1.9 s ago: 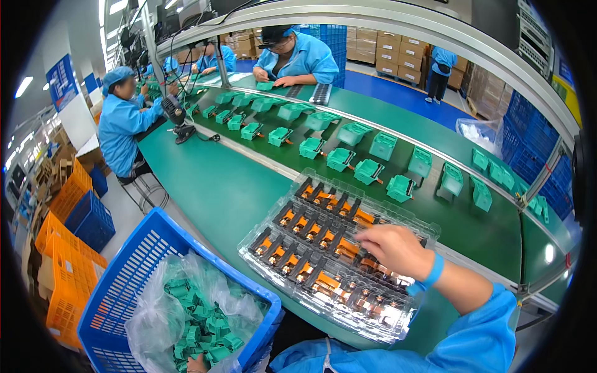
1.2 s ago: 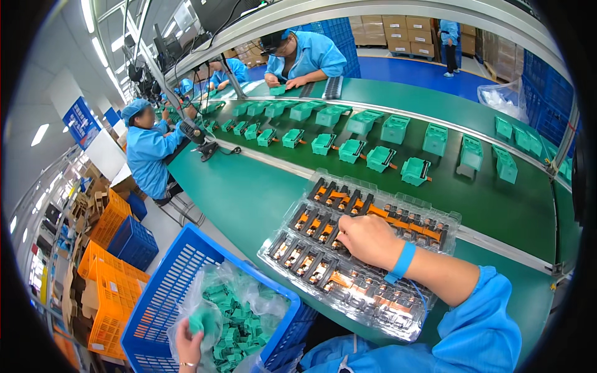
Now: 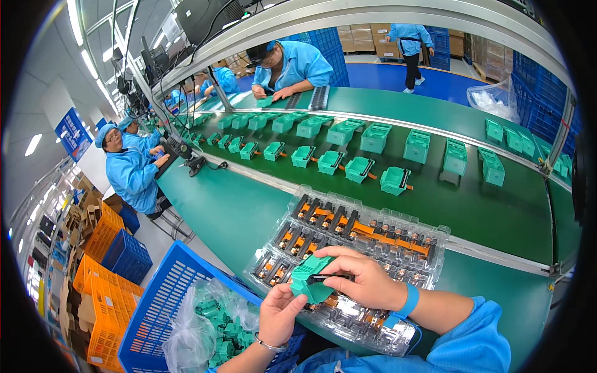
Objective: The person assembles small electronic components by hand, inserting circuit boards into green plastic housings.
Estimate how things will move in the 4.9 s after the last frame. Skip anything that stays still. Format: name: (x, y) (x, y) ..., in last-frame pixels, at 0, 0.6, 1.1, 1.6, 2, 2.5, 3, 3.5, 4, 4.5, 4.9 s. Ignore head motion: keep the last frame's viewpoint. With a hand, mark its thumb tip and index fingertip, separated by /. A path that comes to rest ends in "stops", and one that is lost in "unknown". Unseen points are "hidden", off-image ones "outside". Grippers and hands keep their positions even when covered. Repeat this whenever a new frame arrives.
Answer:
green plastic housing: (312, 279) (312, 277) (319, 283) (328, 289) (335, 287) (436, 190) (433, 193) (415, 196) stops
black circuit board with orange ribbon: (326, 278) (337, 261) (340, 264) (346, 275) (355, 277) (451, 184) (446, 192) (434, 203) stops
black circuit board with orange ribbon: hidden hidden hidden hidden hidden hidden hidden (372, 233) (386, 220) (396, 211) (389, 230)
left hand: (299, 296)/(295, 284) (305, 301)/(297, 291) (311, 305)/(304, 297) (321, 312)/(311, 305) (325, 313)/(314, 298) outside outside (256, 342)/(251, 338) (186, 369)/(163, 363) outside outside/(223, 368)
right hand: (329, 282)/(327, 272) (342, 272)/(345, 262) (342, 275)/(342, 263) (345, 284)/(347, 273) (354, 283)/(356, 272) (451, 192)/(456, 187) (446, 188)/(450, 188) (381, 239)/(378, 228) (381, 220)/(389, 218) (398, 212)/(398, 199) (384, 233)/(381, 224)

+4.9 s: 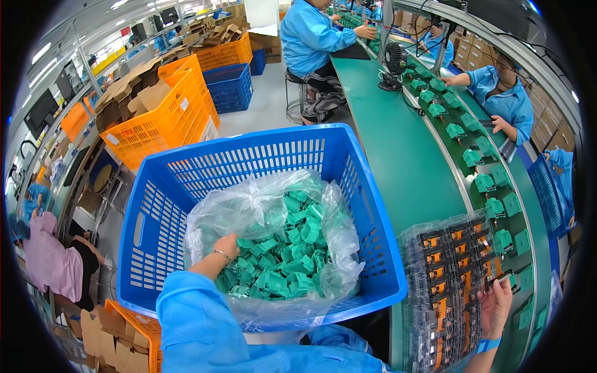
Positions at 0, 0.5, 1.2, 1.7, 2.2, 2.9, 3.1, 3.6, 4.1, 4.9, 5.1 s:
green plastic housing: hidden (307, 226) (471, 273) (464, 277) (464, 287) (464, 294) (469, 298) (468, 303) (475, 314) (529, 319) (515, 318)
black circuit board with orange ribbon: (499, 281) (502, 279) (537, 291) (523, 291) (506, 291) (498, 294) (494, 295) (491, 301) (503, 310) (531, 328) (519, 326)
left hand: (237, 250)/(233, 237) (296, 228)/(302, 219) (442, 278)/(441, 265) (438, 291)/(438, 271) (438, 299)/(438, 281) (438, 305)/(443, 286) (437, 307)/(442, 288) (437, 315)/(442, 295) (434, 322)/(447, 305) (379, 267)/(383, 248) (292, 258)/(293, 242)
right hand: (497, 279)/(498, 272) (483, 279)/(483, 278) (496, 287)/(503, 281) (484, 294)/(492, 284) (472, 292)/(477, 284) (466, 293)/(469, 285) (464, 294)/(467, 286) (460, 301)/(463, 294) (469, 307)/(477, 300) (513, 315)/(514, 319) (505, 313)/(505, 318)

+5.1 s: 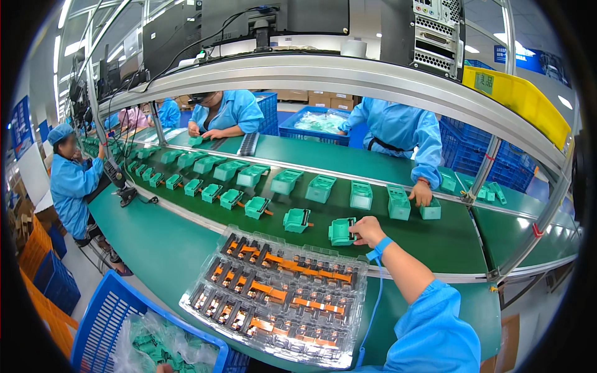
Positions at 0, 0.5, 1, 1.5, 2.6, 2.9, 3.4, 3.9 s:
black circuit board with orange ribbon: (353, 229) (340, 230) stops
green plastic housing: hidden hidden hidden hidden (266, 290) (256, 297) (248, 309) (261, 301)
black circuit board with orange ribbon: hidden (274, 251) (270, 252) (258, 251) (266, 256) (268, 256) (270, 258) (277, 280)
left hand: outside/(168, 364) outside outside outside (256, 314)/(260, 299) (270, 321)/(240, 293) (235, 309)/(240, 296) (264, 316)/(237, 295)
right hand: (348, 228)/(355, 228) (348, 220)/(354, 217) (265, 265)/(264, 257) (259, 258)/(269, 252) (271, 279)/(266, 268) (260, 293)/(257, 289) (284, 260)/(276, 252) (289, 288)/(286, 276)

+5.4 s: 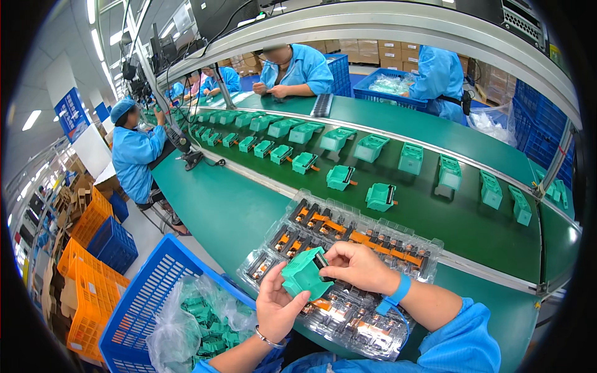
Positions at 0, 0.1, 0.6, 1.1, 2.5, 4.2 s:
green plastic housing: (306, 274) (307, 276) (381, 213) (417, 204) (396, 209) (396, 209)
black circuit board with orange ribbon: (320, 262) (326, 262) (396, 224) (429, 201) (407, 207) (407, 207)
green plastic housing: hidden hidden hidden hidden (189, 308) (283, 277)
left hand: (309, 295)/(284, 262) (311, 298)/(281, 262) (237, 300)/(221, 282) (214, 363)/(207, 357) (196, 326)/(189, 311) (268, 290)/(274, 282)
right hand: (324, 272)/(328, 265) (327, 272)/(328, 262) (404, 213)/(408, 206) (423, 205)/(427, 203) (366, 271)/(363, 266) (334, 266)/(328, 260)

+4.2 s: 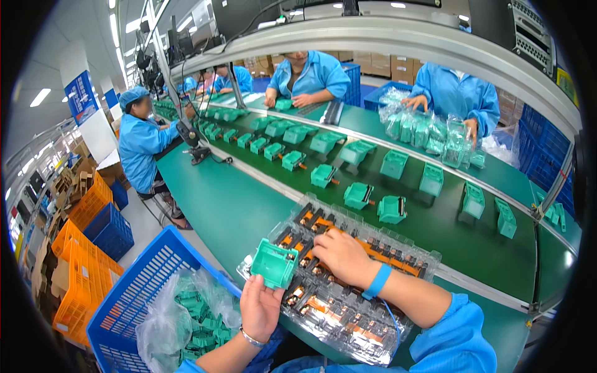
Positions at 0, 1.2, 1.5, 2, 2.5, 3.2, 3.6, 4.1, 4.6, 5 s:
green plastic housing: (274, 264) (300, 240) (301, 242) (306, 259) (317, 266) (329, 273) (338, 275) (407, 226) (419, 226) (397, 223)
black circuit board with orange ribbon: (314, 252) (322, 271) (347, 243) (349, 252) (346, 253) (350, 264) (366, 267) (413, 239) (431, 226) (414, 224)
left hand: (259, 275)/(265, 268) (287, 254)/(287, 251) (289, 255)/(288, 250) (293, 272)/(285, 267) (307, 279)/(296, 272) (319, 289)/(306, 277) (325, 293)/(311, 275) (229, 307)/(222, 298) (215, 342)/(211, 335) (202, 326)/(199, 315)
right hand: (324, 259)/(319, 253) (318, 272)/(312, 266) (335, 251)/(339, 216) (341, 259)/(342, 244) (339, 261)/(341, 251) (341, 269)/(344, 257) (355, 269)/(359, 260) (419, 222)/(425, 216) (424, 221)/(430, 222) (426, 219)/(429, 214)

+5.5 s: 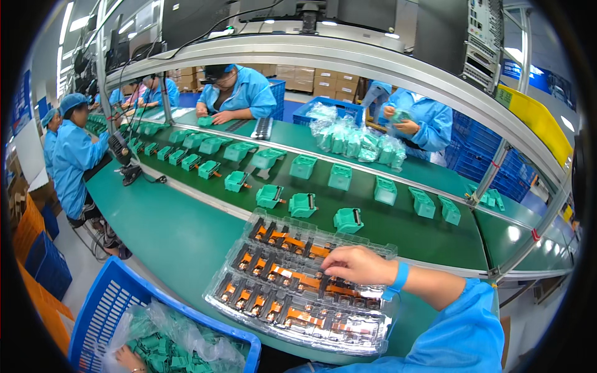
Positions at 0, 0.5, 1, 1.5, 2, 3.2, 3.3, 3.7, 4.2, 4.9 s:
green plastic housing: hidden hidden hidden (160, 346) (159, 350) (265, 262) (269, 268) (249, 268) (262, 270) (266, 273)
black circuit board with orange ribbon: hidden hidden (269, 237) (274, 233) (301, 232) (273, 268) (276, 268) (304, 239) (293, 253) (283, 257)
left hand: (132, 355)/(123, 347) (126, 346)/(119, 341) (152, 353)/(143, 344) (164, 354)/(154, 343) (160, 354)/(152, 350) (254, 285)/(250, 274) (258, 288)/(253, 277) (245, 288)/(234, 279) (253, 288)/(245, 281) (258, 293)/(252, 286)
right hand: (329, 273)/(326, 268) (284, 264)/(276, 256) (278, 240)/(276, 235) (271, 238)/(279, 232) (307, 237)/(310, 226) (282, 273)/(276, 269) (282, 277)/(279, 276) (305, 247)/(303, 236) (300, 264)/(297, 254) (288, 267)/(287, 257)

